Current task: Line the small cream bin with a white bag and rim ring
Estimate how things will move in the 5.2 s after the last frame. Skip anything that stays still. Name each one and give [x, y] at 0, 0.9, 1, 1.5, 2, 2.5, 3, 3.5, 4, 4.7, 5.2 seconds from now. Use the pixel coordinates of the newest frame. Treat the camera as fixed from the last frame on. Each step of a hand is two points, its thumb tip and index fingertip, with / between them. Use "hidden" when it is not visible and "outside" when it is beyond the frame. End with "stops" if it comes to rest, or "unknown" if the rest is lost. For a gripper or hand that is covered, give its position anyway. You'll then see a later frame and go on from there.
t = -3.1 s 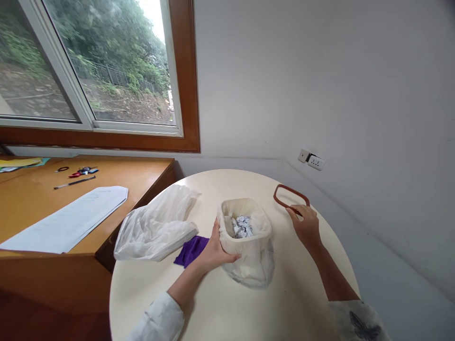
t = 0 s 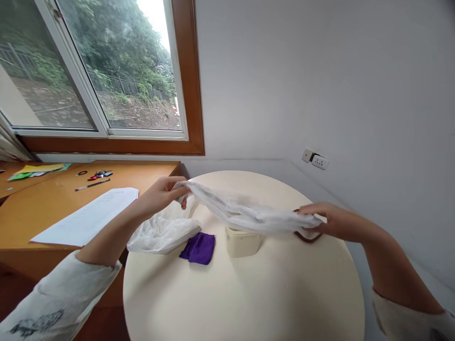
small cream bin: [243, 236] [243, 236] [247, 231] [245, 224] [234, 200] [232, 197] stops
white bag with paper scraps: [247, 214] [239, 189] [239, 186] [276, 143] [303, 167] [264, 190] [243, 219] [242, 238] [235, 259] [234, 249] [234, 248]
left hand: [194, 190]/[193, 198] [227, 210]/[227, 205] [236, 234]/[236, 226] [239, 234]/[230, 234] [226, 202]/[221, 201] [238, 235]/[229, 231] [269, 227]/[254, 205] [250, 228]/[250, 230] [255, 239]/[254, 241] [237, 224]/[233, 216] [240, 231]/[241, 213]

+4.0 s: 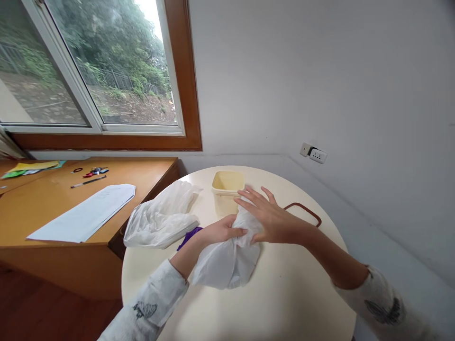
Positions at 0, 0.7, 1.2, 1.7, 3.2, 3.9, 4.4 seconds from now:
white bag with paper scraps: [230, 252] [230, 242] [230, 241] [232, 242] [225, 241] [243, 231] [237, 234]
left hand: [250, 232]/[250, 234] [233, 218]/[230, 211] [236, 225]/[237, 207] [229, 230]/[232, 207] [232, 226]/[246, 229] [254, 215]/[255, 208] [239, 222]/[239, 221]
right hand: [252, 241]/[235, 206] [236, 247]/[240, 213] [235, 229]/[239, 212] [236, 234]/[241, 222] [286, 240]/[288, 244] [235, 254]/[227, 252] [224, 250]/[221, 246]

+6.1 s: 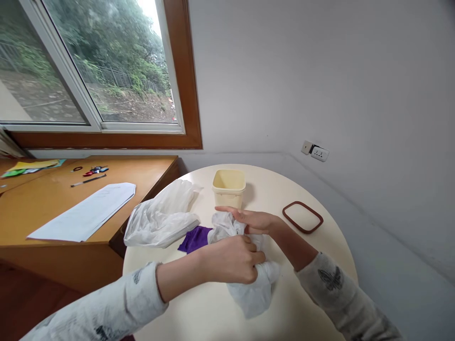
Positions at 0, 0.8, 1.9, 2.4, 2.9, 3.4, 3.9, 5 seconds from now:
white bag with paper scraps: [249, 271] [241, 261] [236, 253] [234, 257] [234, 258] [235, 258] [234, 263] [237, 253]
left hand: [243, 259]/[237, 272] [241, 238]/[244, 220] [243, 235]/[241, 221] [242, 235]/[243, 221] [245, 234]/[247, 229] [241, 235]/[240, 228] [233, 241]/[240, 238] [237, 230]/[240, 231]
right hand: [231, 215]/[216, 217] [244, 217]/[242, 211] [245, 223]/[243, 220] [240, 233]/[239, 237] [241, 234]/[238, 237] [246, 232]/[235, 231] [238, 238]/[238, 233] [244, 231]/[238, 221]

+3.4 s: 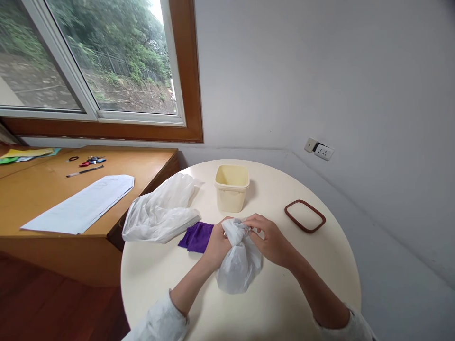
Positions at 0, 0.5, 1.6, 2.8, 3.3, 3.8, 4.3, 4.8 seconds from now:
left hand: [245, 234]/[244, 226] [236, 239]/[244, 237] [242, 229]/[245, 230] [245, 228]/[240, 228] [243, 231]/[238, 229] [237, 228]/[239, 223] [240, 260]/[231, 226] [238, 258]/[236, 228]
right hand: [251, 231]/[239, 229] [242, 236]/[242, 232] [248, 229]/[242, 219] [249, 215]/[252, 222] [259, 209]/[256, 211] [256, 218]/[254, 216] [249, 228]/[246, 220] [249, 234]/[247, 227]

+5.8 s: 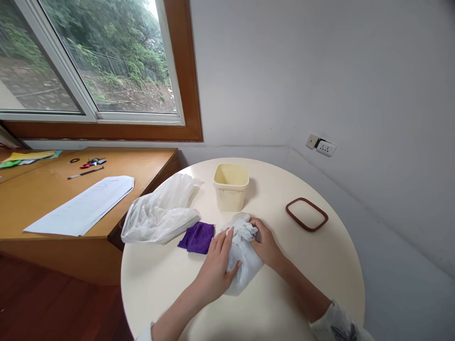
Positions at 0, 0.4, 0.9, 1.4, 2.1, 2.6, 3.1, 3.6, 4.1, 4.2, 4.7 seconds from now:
white bag with paper scraps: [242, 254] [242, 254] [245, 251] [247, 250] [278, 173] [268, 177] [273, 180] stops
left hand: [238, 260]/[236, 228] [239, 260]/[236, 228] [237, 261]/[237, 231] [237, 257]/[235, 231] [225, 241]/[223, 246] [223, 240]/[221, 246] [223, 242]/[222, 247] [223, 248]/[223, 252] [219, 249]/[218, 253] [217, 248]/[216, 251] [166, 244]/[173, 220]
right hand: [251, 237]/[246, 228] [249, 236]/[245, 228] [251, 242]/[247, 207] [256, 228]/[258, 225] [286, 156]/[287, 156] [274, 169]/[276, 167] [284, 148]/[282, 146] [257, 214]/[252, 211] [253, 223]/[247, 216] stops

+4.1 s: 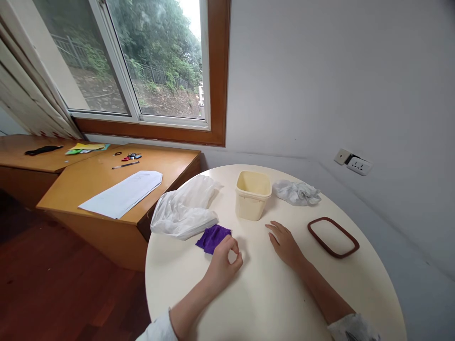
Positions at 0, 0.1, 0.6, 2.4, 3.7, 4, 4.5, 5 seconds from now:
empty white plastic bag: [186, 209] [186, 209] [185, 210] [262, 237] [258, 232] [259, 239] [253, 248] [248, 241]
left hand: [237, 255]/[236, 258] [235, 252]/[235, 256] [187, 239]/[195, 217] [224, 240]/[239, 213] [207, 223]/[211, 226] [212, 233]/[225, 233] [211, 236]/[228, 239] [199, 228]/[224, 224]

